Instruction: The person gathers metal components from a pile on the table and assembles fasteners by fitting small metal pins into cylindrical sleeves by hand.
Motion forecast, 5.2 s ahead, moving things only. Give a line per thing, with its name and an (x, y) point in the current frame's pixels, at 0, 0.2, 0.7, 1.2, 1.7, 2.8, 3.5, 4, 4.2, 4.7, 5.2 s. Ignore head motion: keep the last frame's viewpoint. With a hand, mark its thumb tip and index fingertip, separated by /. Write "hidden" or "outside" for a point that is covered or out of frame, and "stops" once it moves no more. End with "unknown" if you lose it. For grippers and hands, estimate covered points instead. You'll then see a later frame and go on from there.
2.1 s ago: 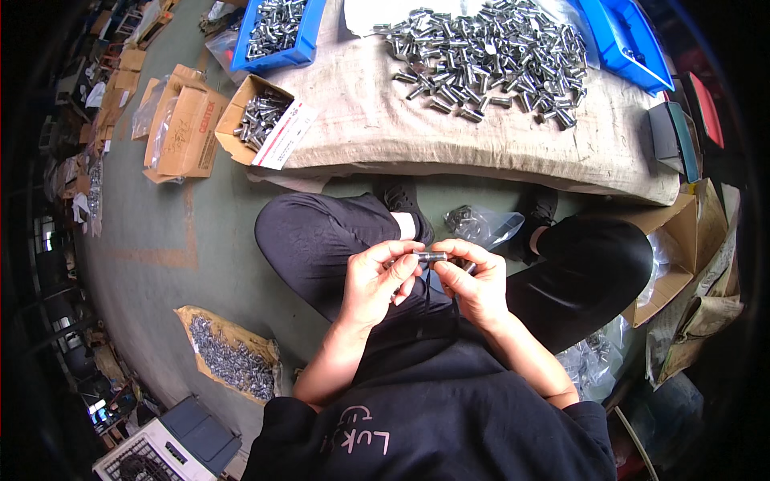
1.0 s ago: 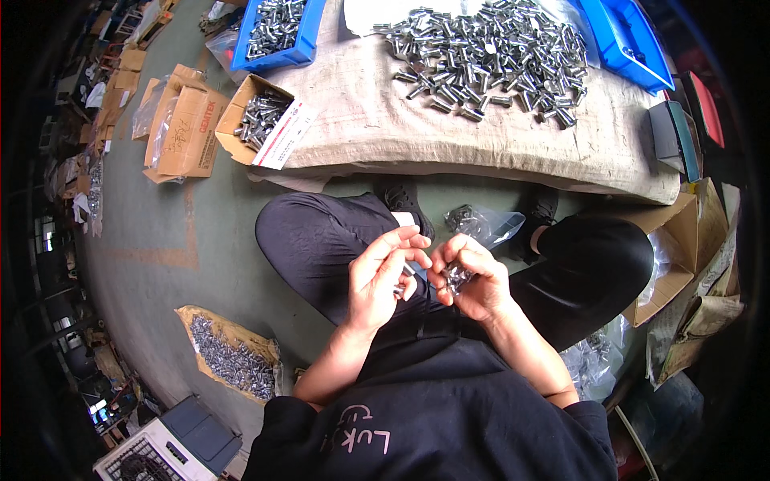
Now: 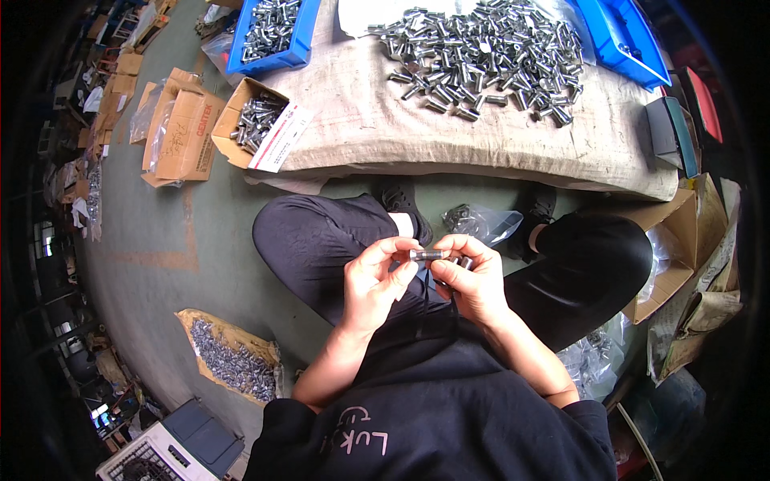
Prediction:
handful of cylindrical metal pins: (440, 260) (440, 259) (440, 260) (438, 261) (439, 277) (441, 262) (444, 262) (501, 273) (532, 264) (478, 241) (477, 229)
left hand: (414, 263)/(416, 246) (417, 264)/(416, 245) (418, 263)/(415, 244) (420, 265)/(411, 237) (382, 251)/(404, 203) (418, 259)/(418, 240) (416, 262)/(416, 244) (448, 245)/(445, 225) (478, 241)/(469, 210) (464, 221)/(463, 220) (459, 222)/(457, 219)
right hand: (434, 264)/(436, 249) (436, 261)/(434, 245) (436, 262)/(432, 245) (442, 260)/(436, 244) (414, 285)/(411, 274) (438, 260)/(431, 243) (438, 260)/(432, 243) (517, 249)/(502, 253) (548, 244)/(537, 245) (471, 227)/(470, 230) (480, 215)/(474, 215)

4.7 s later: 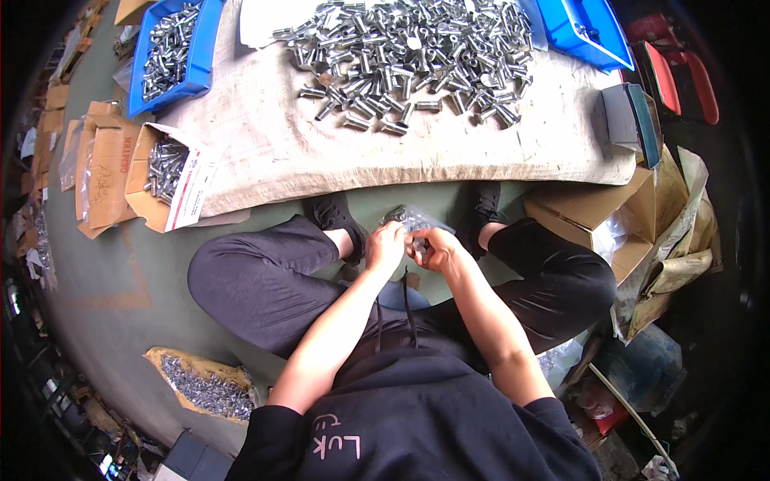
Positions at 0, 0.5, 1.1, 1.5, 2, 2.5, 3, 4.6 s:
left hand: (402, 228)/(401, 226) (397, 230)/(395, 227) (386, 220)/(385, 209) (383, 230)/(380, 219) (382, 229)/(381, 214) (387, 215)/(385, 202) (319, 30)/(303, 29) (295, 46)/(301, 42)
right hand: (411, 232)/(409, 236) (419, 217)/(412, 216) (438, 248)/(444, 251) (427, 250)/(429, 240) (439, 226)/(451, 230) (437, 242)/(457, 231) (444, 252)/(451, 234) (424, 230)/(421, 225)

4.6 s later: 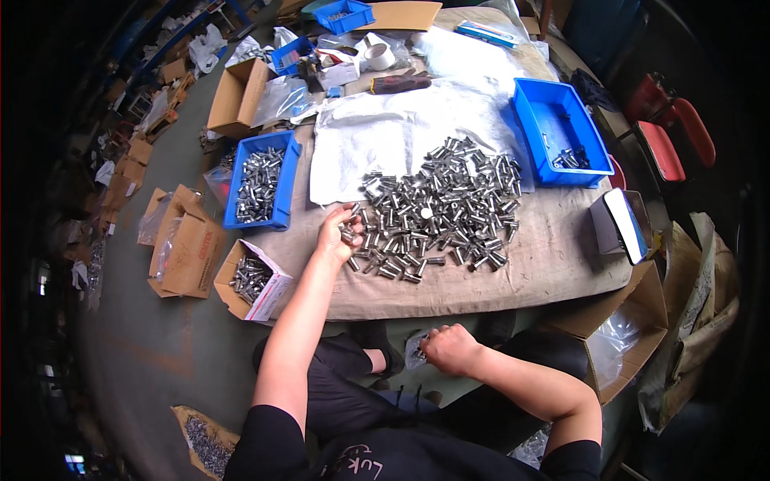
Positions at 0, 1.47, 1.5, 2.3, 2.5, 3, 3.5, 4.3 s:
handful of cylindrical metal pins: (350, 227) (364, 398) (365, 398) (384, 397) (386, 400) (381, 400) stops
left hand: (349, 211)/(353, 207) (346, 371)/(368, 382) (346, 371)/(369, 380) (368, 378)/(382, 376) (372, 383)/(382, 379) (372, 382)/(379, 377) (364, 392)/(377, 380) (355, 383)/(366, 385)
right hand: (434, 352)/(433, 349) (378, 396)/(377, 381) (376, 397)/(374, 380) (374, 406)/(376, 389) (379, 408)/(379, 392) (383, 407)/(379, 392) (391, 397)/(388, 387) (389, 401)/(392, 392)

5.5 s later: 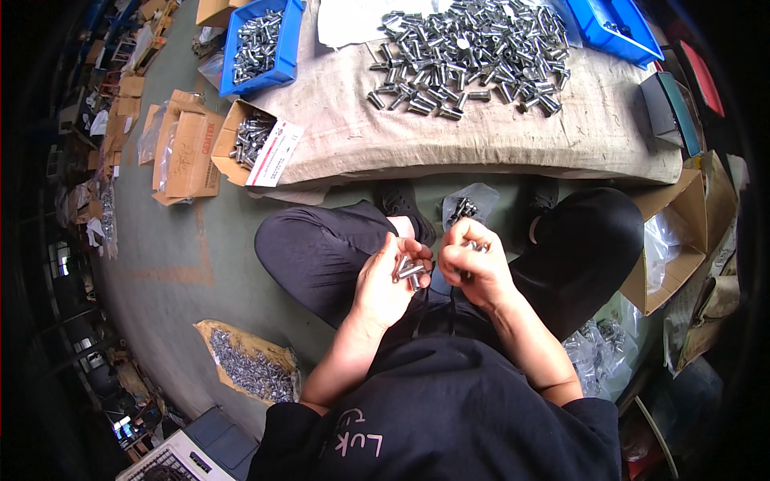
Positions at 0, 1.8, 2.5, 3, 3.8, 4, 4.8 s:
left hand: (384, 233)/(415, 246) (375, 240)/(395, 231) (389, 237)/(449, 236) (398, 238)/(427, 242) (411, 265)/(411, 244) (413, 269)/(407, 242) (402, 270)/(406, 248)
right hand: (450, 250)/(457, 251) (405, 280)/(411, 255) (415, 272)/(419, 255) (413, 282)/(416, 267) (433, 267)/(431, 243) (439, 264)/(431, 247) (431, 271)/(428, 251)

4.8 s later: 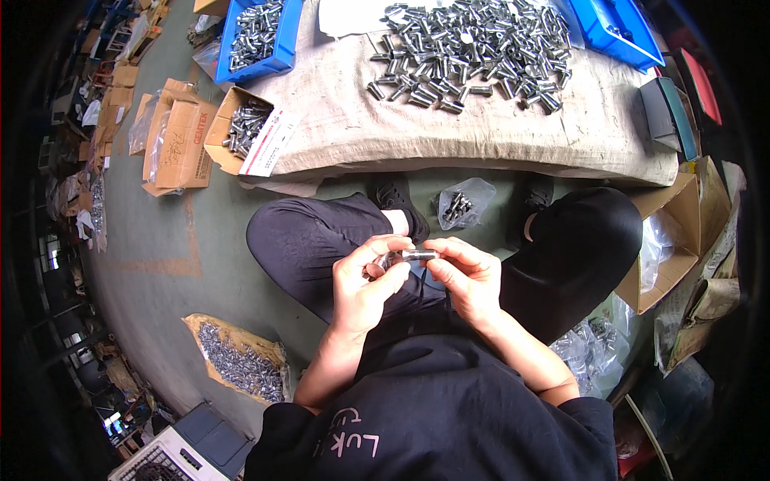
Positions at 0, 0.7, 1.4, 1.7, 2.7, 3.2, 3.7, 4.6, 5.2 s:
handful of cylindrical metal pins: (399, 259) (401, 260) (402, 273) (401, 265) (408, 256) (407, 258) (402, 275) (412, 257) (413, 257)
left hand: (399, 263)/(404, 241) (403, 270)/(405, 248) (387, 249)/(416, 229) (393, 258)/(413, 239) (406, 261)/(403, 239) (400, 256)/(402, 245) (382, 242)/(404, 229) (405, 258)/(406, 237) (403, 257)/(403, 245)
right hand: (430, 265)/(427, 245) (428, 267)/(425, 247) (426, 262)/(416, 251) (419, 266)/(415, 252) (425, 265)/(424, 245) (424, 265)/(423, 248) (400, 288)/(401, 263) (426, 263)/(421, 245) (424, 263)/(420, 247)

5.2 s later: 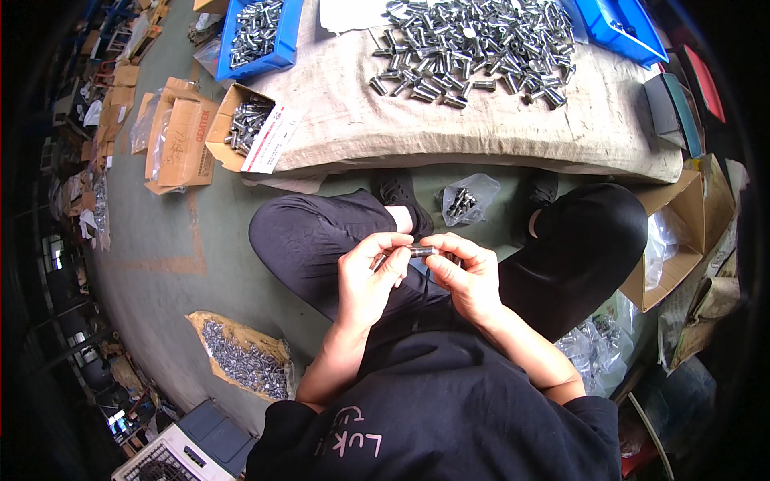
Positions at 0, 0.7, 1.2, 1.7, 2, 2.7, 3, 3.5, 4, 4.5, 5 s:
handful of cylindrical metal pins: (417, 254) (414, 269) (413, 263) (418, 254) (419, 253) (420, 251) (409, 269) (432, 266) (431, 256) (432, 250) (431, 249)
left hand: (407, 253)/(408, 241) (389, 238)/(404, 222) (389, 241)/(411, 246) (417, 257)/(412, 234) (414, 258)/(412, 234) (412, 255)/(412, 235) (377, 232)/(408, 225) (422, 254)/(432, 238) (415, 247)/(414, 238) (411, 248)/(414, 233) (406, 249)/(410, 233)
right hand: (428, 260)/(425, 243) (412, 275)/(410, 258) (430, 261)/(429, 250) (435, 256)/(432, 238) (432, 258)/(428, 240) (439, 253)/(433, 239) (438, 259)/(436, 264) (436, 245)/(430, 253) (446, 234)/(435, 244) (433, 252)/(431, 240) (434, 253)/(432, 238)

